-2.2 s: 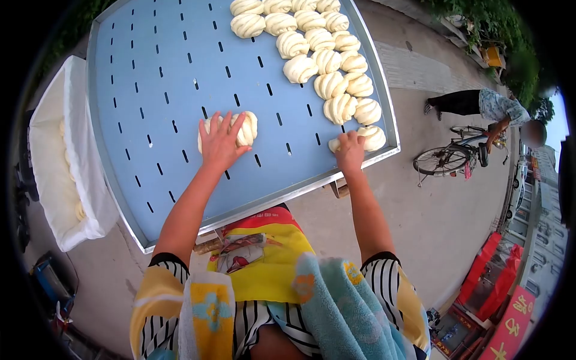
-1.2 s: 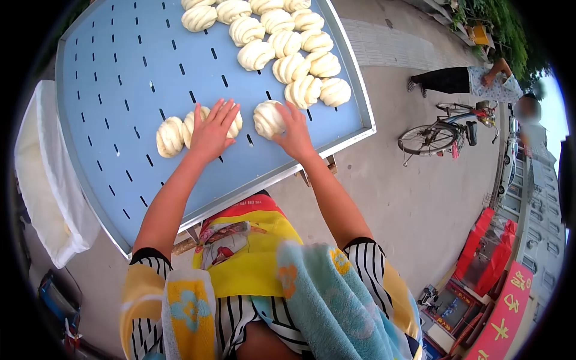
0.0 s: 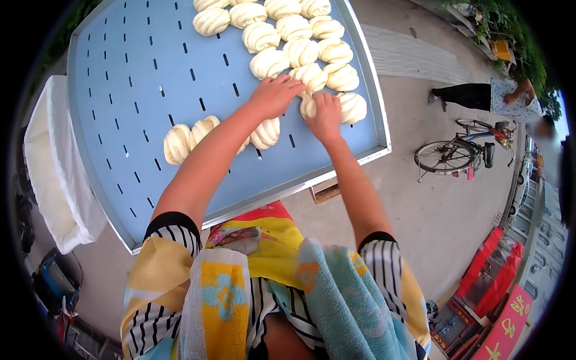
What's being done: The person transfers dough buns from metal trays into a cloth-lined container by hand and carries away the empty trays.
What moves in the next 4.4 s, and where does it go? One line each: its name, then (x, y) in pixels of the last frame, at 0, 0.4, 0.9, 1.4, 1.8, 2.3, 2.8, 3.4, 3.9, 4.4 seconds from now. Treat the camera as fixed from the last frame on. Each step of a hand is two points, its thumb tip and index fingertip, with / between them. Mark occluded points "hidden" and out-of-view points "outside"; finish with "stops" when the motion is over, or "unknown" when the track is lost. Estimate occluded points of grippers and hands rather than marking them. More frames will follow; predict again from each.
row of twisted dough buns: (221, 137) (238, 132) (234, 134) (217, 137) (158, 184) (93, 215) (69, 188) (77, 186) hidden hidden
left hand: (287, 99)/(304, 86) (286, 137)/(297, 109) (292, 143)/(307, 121) (204, 162)/(207, 127) (149, 194)/(147, 178) (90, 219)/(82, 205) (68, 199)/(62, 186) (81, 208)/(75, 184) (51, 191)/(40, 176) (154, 224)/(153, 199)
right hand: (308, 119)/(313, 98) (307, 138)/(296, 113) (333, 130)/(343, 94) (258, 146)/(233, 118) (183, 190)/(163, 175) (121, 221)/(101, 202) (74, 186)/(69, 178) (84, 190)/(79, 178) (208, 248)/(313, 271) (239, 237)/(258, 217)

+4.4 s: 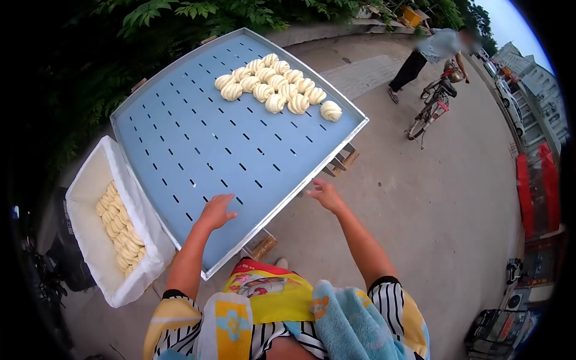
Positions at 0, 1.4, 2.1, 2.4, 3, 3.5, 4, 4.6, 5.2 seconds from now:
row of twisted dough buns: hidden (231, 79) (213, 112) (204, 129) (216, 143) (217, 142) (223, 136) (230, 131) (216, 152)
left hand: (235, 215)/(231, 195) (233, 86)/(229, 79) (211, 124)/(206, 115) (216, 145)/(199, 135) (224, 150)/(209, 149) (241, 144)/(230, 125) (245, 140)/(232, 121) (249, 135)/(236, 114) (212, 170)/(209, 149)
right hand: (306, 193)/(312, 179) (228, 93)/(235, 91) (223, 131)/(219, 117) (211, 126)/(195, 125) (232, 145)/(227, 127) (243, 99)/(236, 88) (251, 111)/(236, 92) (268, 125)/(244, 114) (242, 152)/(222, 149)

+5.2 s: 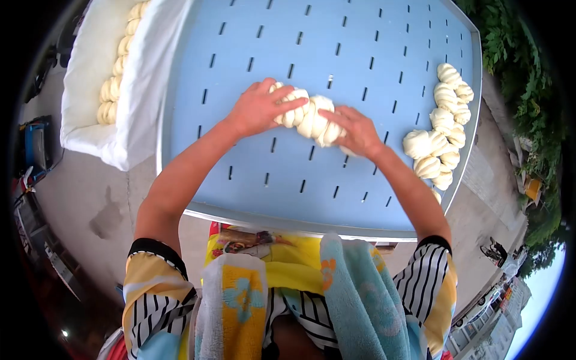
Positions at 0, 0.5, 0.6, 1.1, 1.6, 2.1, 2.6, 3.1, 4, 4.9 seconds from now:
row of twisted dough buns: (310, 117) (286, 143) (282, 145) (137, 71) (168, 60) (166, 56) stops
row of twisted dough buns: hidden hidden hidden hidden hidden hidden (427, 153) (417, 152) (430, 133) (393, 127)
row of twisted dough buns: hidden hidden hidden hidden hidden hidden (454, 97) (454, 97) (456, 102) (418, 65)
left hand: (280, 120)/(306, 100) (238, 150)/(254, 138) (233, 153)/(250, 141) (78, 96)/(77, 69) (120, 75)/(126, 55) (120, 53)/(125, 29) (362, 134)/(390, 112) (400, 156)/(418, 152) (437, 103)/(451, 94) (407, 113)/(417, 109)
right hand: (334, 141)/(320, 114) (282, 176)/(272, 149) (273, 183)/(265, 156) (103, 84)/(89, 71) (150, 59)/(141, 53) (106, 54)/(103, 32) (405, 177)/(437, 176) (419, 164)/(445, 158) (430, 127)/(451, 124) (380, 144)/(413, 132)

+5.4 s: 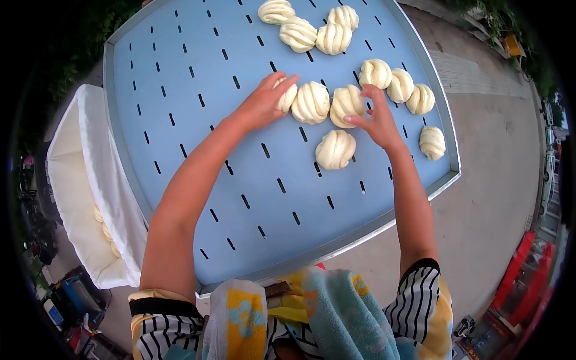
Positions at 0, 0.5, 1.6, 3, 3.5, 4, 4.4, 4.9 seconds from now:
row of twisted dough buns: (311, 103) (232, 160) (267, 154) (72, 199) (102, 178) hidden hidden hidden
row of twisted dough buns: (312, 31) (312, 31) (312, 31) (312, 31) (312, 31) (312, 31) (312, 31) (299, 36)
left hand: (281, 114)/(300, 80) (218, 185)/(213, 144) (234, 181)/(235, 144) (72, 214)/(62, 198) (100, 194)/(92, 179) (67, 149)/(50, 134) (234, 36)/(263, 7) (265, 29)/(264, 16)
right hand: (347, 118)/(356, 94) (261, 172)/(254, 129) (332, 153)/(362, 129) (80, 195)/(69, 186) (112, 170)/(105, 166) (153, 120)/(146, 71) (332, 62)/(347, 29) (317, 57)/(325, 34)

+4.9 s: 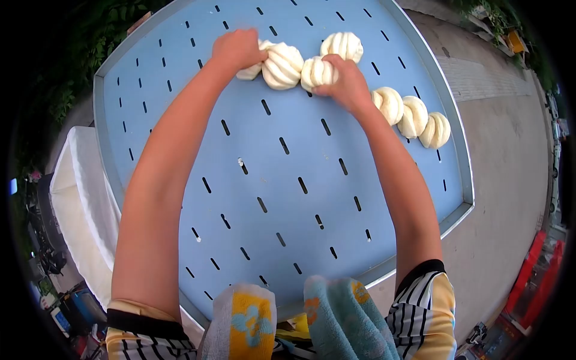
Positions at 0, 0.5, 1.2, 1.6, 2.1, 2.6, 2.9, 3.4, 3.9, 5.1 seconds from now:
row of twisted dough buns: (293, 66) (226, 173) (215, 177) (223, 173) (227, 175) (241, 176) (243, 174) (228, 177) (159, 234) (100, 192)
pair of twisted dough buns: (423, 123) (423, 123) (423, 123) (423, 123) (423, 123) (387, 132) (405, 130) stops
left hand: (254, 60)/(251, 43) (195, 170)/(178, 159) (185, 194)/(174, 165) (243, 193)/(251, 184) (290, 191)/(290, 150) (317, 197)/(329, 164) (318, 186)/(336, 159) (215, 199)/(219, 166) (146, 240)/(140, 230) (99, 204)/(92, 190)
right hand: (316, 92)/(323, 61) (258, 187)/(236, 171) (263, 129)/(227, 130) (283, 181)/(290, 140) (363, 120)/(372, 90) (347, 156)/(330, 125) (380, 156)/(371, 114) (270, 186)/(233, 160) (198, 251)/(176, 219) (111, 185)/(101, 181)

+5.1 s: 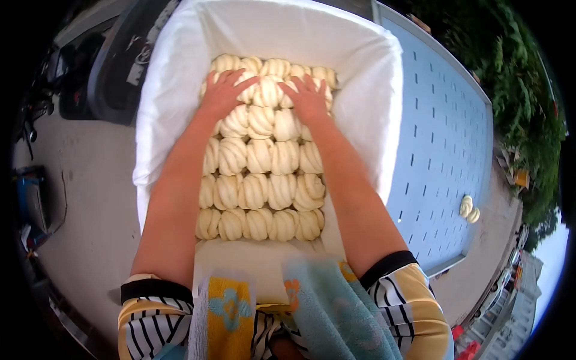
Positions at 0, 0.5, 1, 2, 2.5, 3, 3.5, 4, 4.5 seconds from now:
pair of twisted dough buns: (469, 210) (469, 210) (462, 203) (473, 201) (243, 51) (239, 57) (236, 58) (241, 59) hidden
left hand: (240, 101)/(255, 77) (355, 113)/(376, 91) (463, 218)/(461, 206) (466, 226)/(483, 187) (225, 74)/(215, 43) (222, 64)/(220, 52) (237, 92)/(236, 79) (245, 81)/(221, 59) (433, 250)/(450, 225)
right hand: (298, 102)/(281, 83) (472, 176)/(491, 166) (469, 210)/(478, 211) (479, 229)/(488, 196) (248, 65)/(270, 35) (248, 71)/(259, 50) (243, 68)/(260, 46) (262, 97)/(266, 69) (429, 286)/(435, 279)

